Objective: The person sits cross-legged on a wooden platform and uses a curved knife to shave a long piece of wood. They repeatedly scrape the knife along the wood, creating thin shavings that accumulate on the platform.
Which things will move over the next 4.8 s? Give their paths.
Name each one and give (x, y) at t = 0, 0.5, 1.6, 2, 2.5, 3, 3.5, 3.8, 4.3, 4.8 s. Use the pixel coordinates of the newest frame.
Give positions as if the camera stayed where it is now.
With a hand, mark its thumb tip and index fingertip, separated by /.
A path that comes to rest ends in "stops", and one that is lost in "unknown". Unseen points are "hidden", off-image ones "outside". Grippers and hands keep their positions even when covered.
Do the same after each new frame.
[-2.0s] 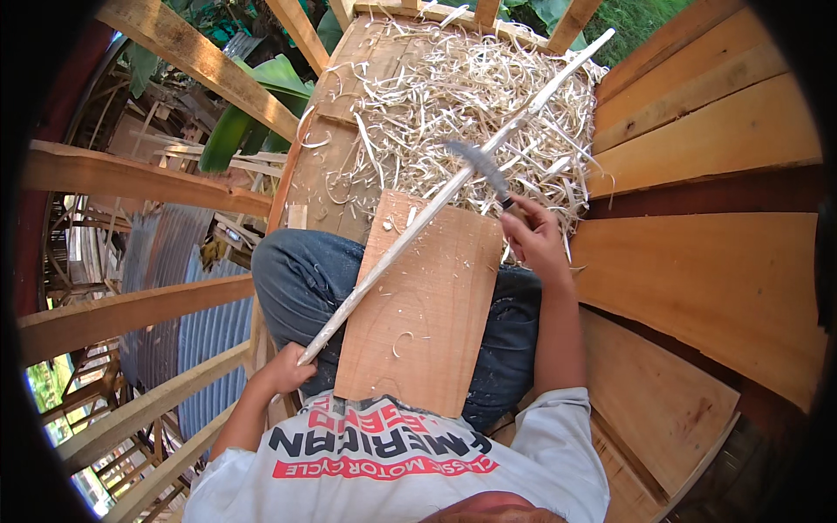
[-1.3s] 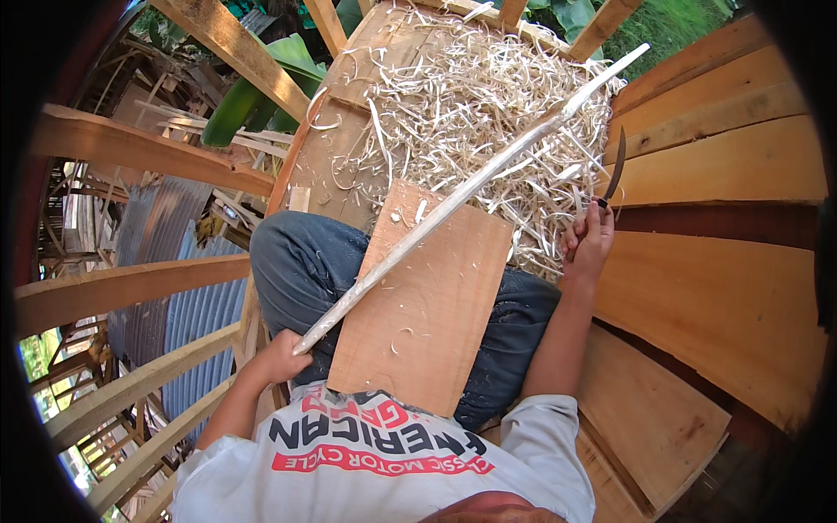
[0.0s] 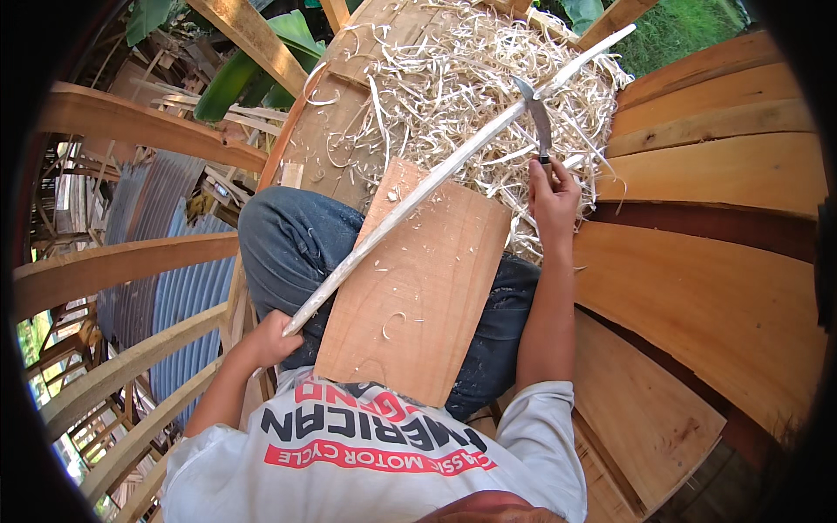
long pale wooden stick: (447, 169) (442, 165) (442, 166) (449, 171) (448, 169) (436, 172) (438, 170) (441, 171) (442, 176) (428, 176)
curved knife with dark handle: (544, 133) (501, 143) (500, 136) (622, 146) (551, 133) (515, 131) (540, 130) (548, 130) (566, 129) (512, 141)
right hand: (530, 170)/(527, 170) (529, 163)/(529, 159) (525, 160)/(523, 162) (580, 164)/(574, 170) (537, 162)/(537, 166) (530, 152)/(529, 163) (521, 158)/(521, 167) (547, 156)/(536, 162) (551, 152)/(547, 162) (532, 164)/(519, 174)

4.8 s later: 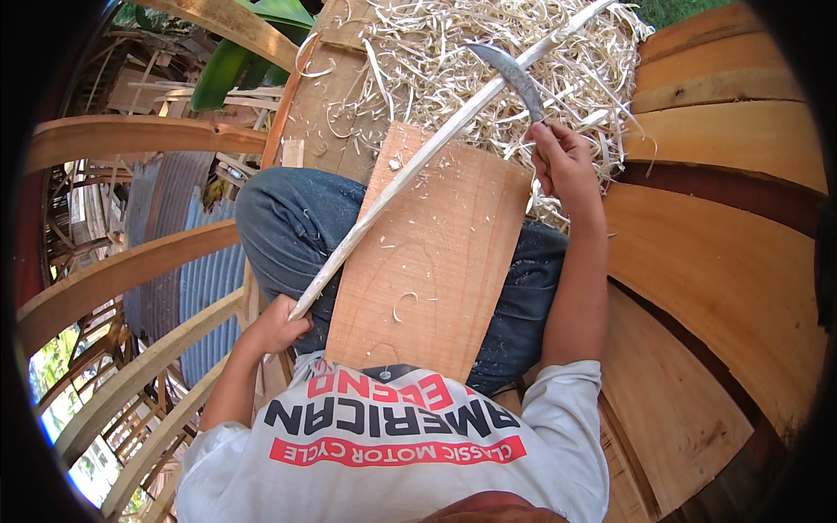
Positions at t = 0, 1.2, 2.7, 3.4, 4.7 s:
curved knife with dark handle: (528, 95) (542, 92) (549, 91) (566, 81) (594, 78)
right hand: (553, 120)/(539, 132) (569, 111)/(556, 124) (564, 118)/(562, 139) (559, 114)/(558, 103) (591, 98)/(577, 113)

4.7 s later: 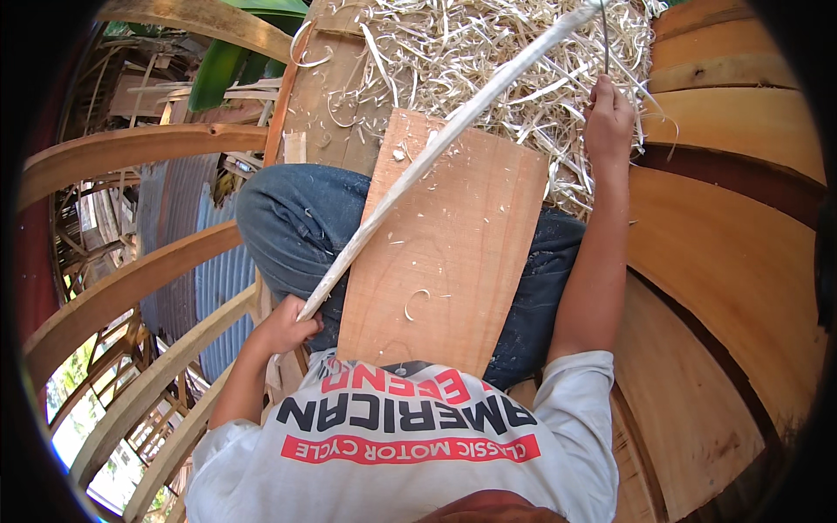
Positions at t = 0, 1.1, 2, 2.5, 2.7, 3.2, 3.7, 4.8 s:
long pale wooden stick: (458, 126) (467, 133) (469, 143) (458, 133) (464, 133) (464, 138) (469, 141) (474, 139)
curved knife with dark handle: (607, 55) (610, 48) (516, 137) (526, 99) (554, 68) (572, 18) (546, 45) (601, 31)
left hand: (319, 327)/(314, 330) (334, 320)/(322, 325) (350, 318)/(340, 319) (352, 320)/(345, 323) (358, 322)/(346, 326) (358, 323)/(346, 329) (357, 326)/(345, 331) (354, 320)/(342, 324)
right hand: (605, 77)/(590, 93) (602, 84)/(580, 109) (517, 161)/(552, 191) (525, 110)/(578, 141) (553, 82)/(601, 115) (569, 34)/(623, 76) (547, 67)/(592, 108) (611, 45)/(630, 90)

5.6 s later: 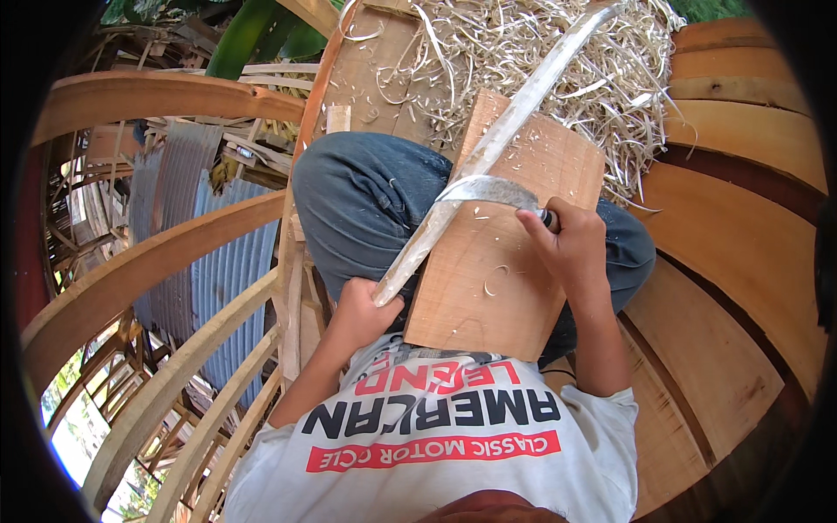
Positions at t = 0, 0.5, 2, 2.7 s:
long pale wooden stick: (504, 131) (493, 140) (475, 148) (485, 155)
curved knife with dark handle: (513, 195) (478, 234) (522, 198) (485, 225)
right hand: (517, 213)/(552, 227) (486, 251)/(527, 256) (524, 219)/(560, 237) (497, 269)/(508, 251)

